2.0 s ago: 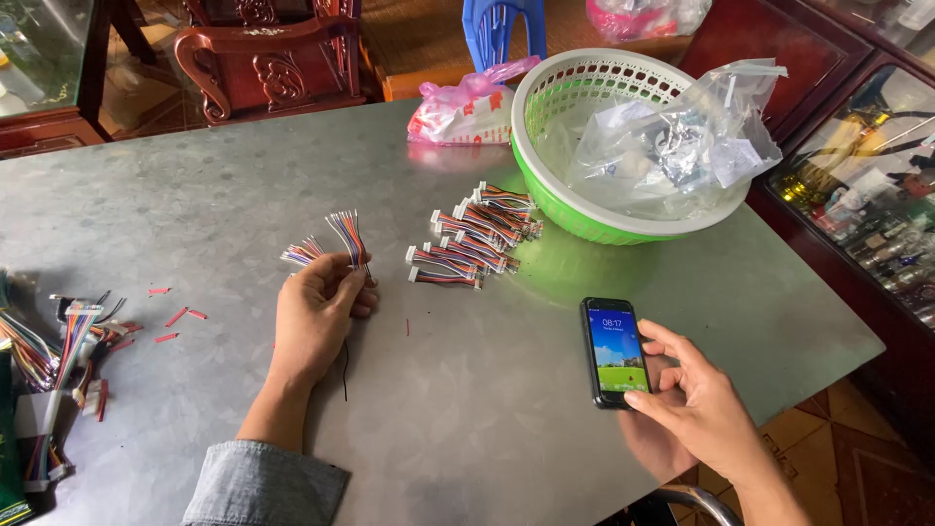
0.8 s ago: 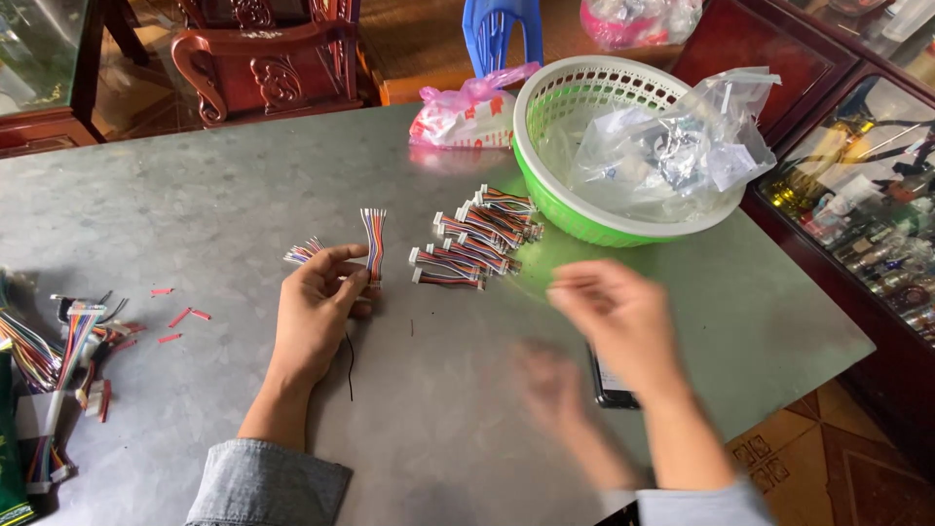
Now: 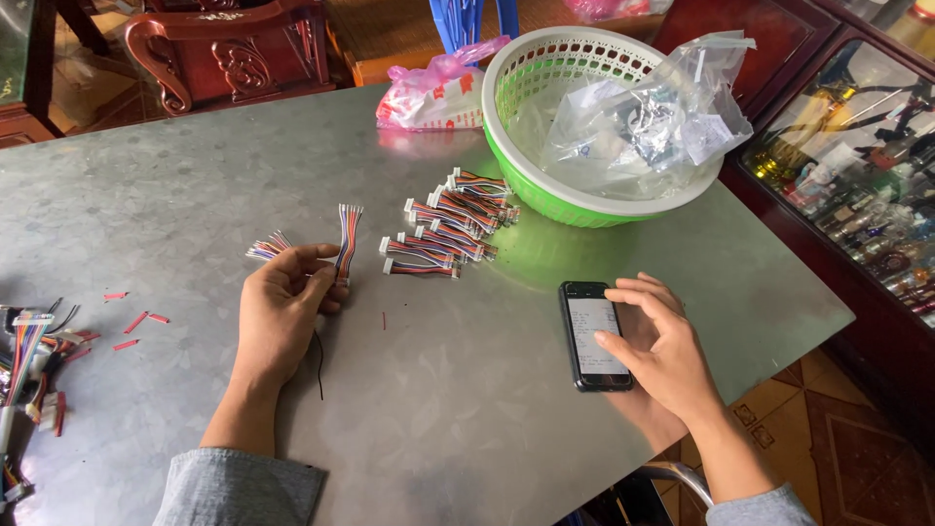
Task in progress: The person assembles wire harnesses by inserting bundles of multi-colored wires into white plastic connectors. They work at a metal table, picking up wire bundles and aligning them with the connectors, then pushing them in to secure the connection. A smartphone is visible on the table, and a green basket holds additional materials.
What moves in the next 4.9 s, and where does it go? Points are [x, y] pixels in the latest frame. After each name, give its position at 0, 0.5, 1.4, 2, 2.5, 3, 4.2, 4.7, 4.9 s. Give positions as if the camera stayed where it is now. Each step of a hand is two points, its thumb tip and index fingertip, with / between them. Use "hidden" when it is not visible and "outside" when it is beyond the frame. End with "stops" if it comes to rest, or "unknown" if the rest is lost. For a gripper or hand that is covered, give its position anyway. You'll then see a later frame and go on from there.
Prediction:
multi-colored wire bundle: [346, 243] [348, 243] [338, 240] [335, 238] [339, 239] [368, 229] [383, 227] stops
left hand: [329, 271]/[335, 249] [330, 271]/[336, 252] [325, 267]/[321, 234] [332, 265]/[303, 219] [333, 265]/[314, 222] [282, 272]/[286, 249] [295, 283]/[301, 268] [351, 321]/[330, 320] [363, 311]/[346, 311]
right hand: [596, 339]/[607, 295] [609, 334]/[618, 289] [381, 294]/[397, 257] [337, 256]/[343, 258] [341, 249]/[348, 259] [359, 232]/[364, 247] [370, 221]/[372, 229] [377, 227]/[381, 231] [375, 235]/[375, 235]

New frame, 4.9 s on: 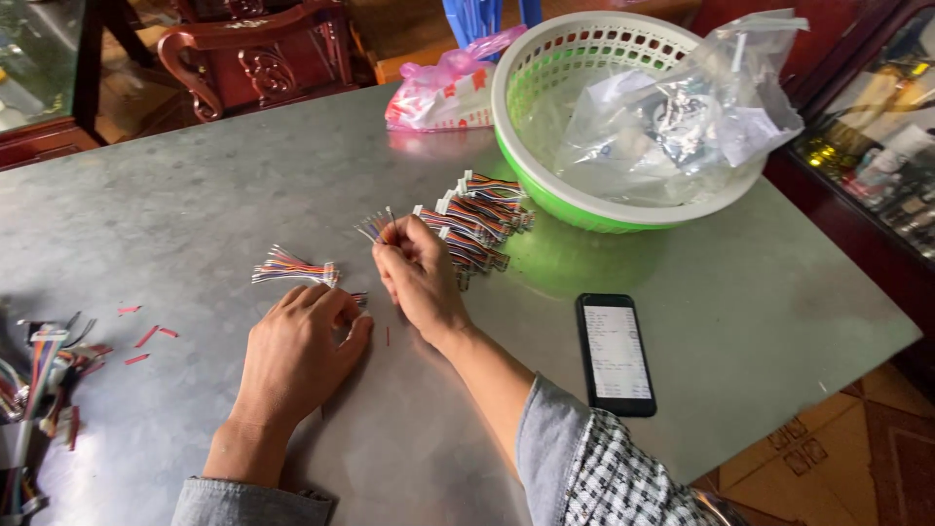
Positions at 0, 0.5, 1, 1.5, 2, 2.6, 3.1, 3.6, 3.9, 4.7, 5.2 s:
multi-colored wire bundle: [387, 238] [464, 305] [624, 401] [345, 367] [339, 274] [343, 266] [361, 260] [378, 245] [369, 252] [350, 272] [347, 276]
white plastic connector: hidden hidden hidden hidden [310, 283] [323, 279] [332, 282] [332, 280] [330, 269] [314, 276] [315, 281]
left hand: [367, 327]/[349, 327] [347, 308]/[340, 307] [327, 304]/[352, 298] [332, 297]/[342, 282] [314, 281]/[317, 269] [312, 273]/[315, 273] [323, 278]/[323, 272] [332, 284]/[334, 272] [313, 276]/[316, 268] [306, 280]/[312, 260] [312, 281]/[320, 266]
right hand: [378, 248]/[378, 248] [461, 315]/[453, 304] [630, 414]/[620, 416] [347, 374]/[346, 385] [324, 282]/[327, 278] [328, 281]/[333, 277] [331, 273]/[341, 268] [349, 260]/[358, 255] [340, 267]/[350, 262] [333, 289]/[334, 278] [328, 295]/[330, 289]

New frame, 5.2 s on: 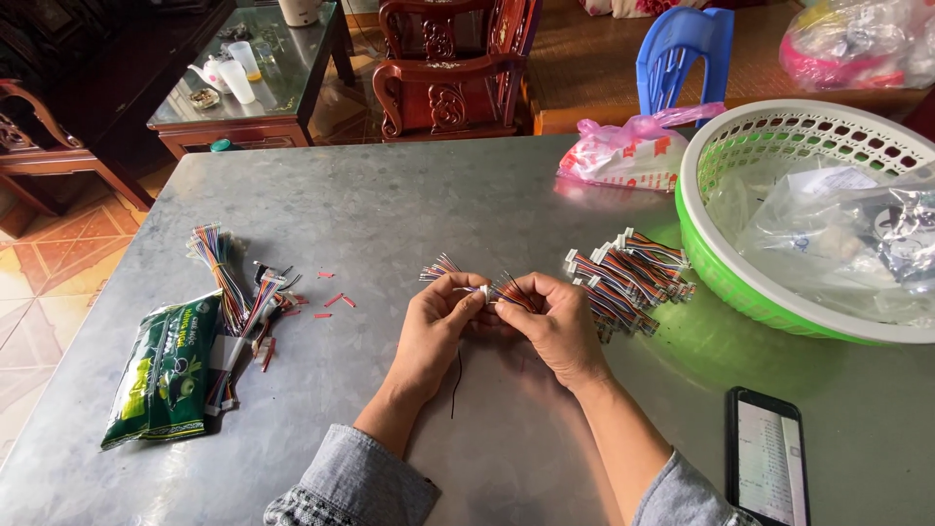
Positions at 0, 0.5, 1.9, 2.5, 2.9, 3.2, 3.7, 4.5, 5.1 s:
right hand: [494, 307]/[497, 302] [501, 300]/[503, 302] [500, 308]/[509, 300] [505, 303]/[516, 299] [509, 300]/[518, 297] [507, 298]/[514, 297] [502, 306]/[508, 301] stops

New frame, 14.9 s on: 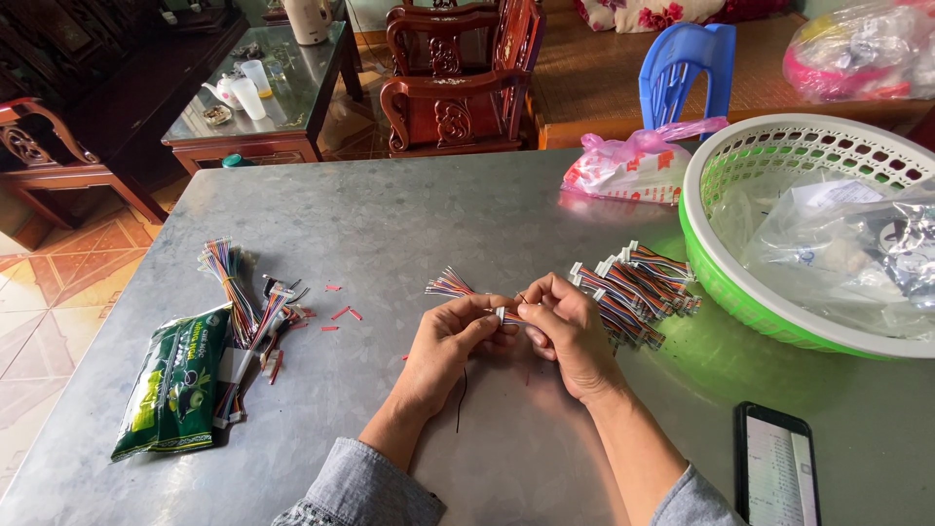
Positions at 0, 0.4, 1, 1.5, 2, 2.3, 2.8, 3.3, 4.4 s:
multi-colored wire bundle: [520, 319] [522, 314] [519, 313] [600, 287] stops
white plastic connector: [501, 314] [503, 314] [503, 314] [572, 275] [577, 269] stops
multi-colored wire bundle: hidden hidden hidden [474, 327] [476, 318] [513, 319] [517, 288] [521, 301] [540, 306]
white plastic connector: hidden hidden hidden [462, 332] [462, 332] [462, 332] hidden hidden [442, 316]
left hand: [497, 317]/[510, 301] [497, 317]/[510, 303] [497, 316]/[511, 301] [385, 274]/[412, 283] [423, 287]/[428, 309] [442, 324]/[455, 265] [508, 319]/[508, 311] [505, 330]/[508, 343] [462, 328]/[464, 318]
right hand: [516, 310]/[525, 307] [513, 322]/[523, 321] [515, 326]/[523, 324] [576, 286]/[586, 278] [502, 330]/[509, 330] [505, 315]/[511, 318] [493, 311]/[497, 298] [504, 311]/[510, 322] [526, 287]/[531, 285]

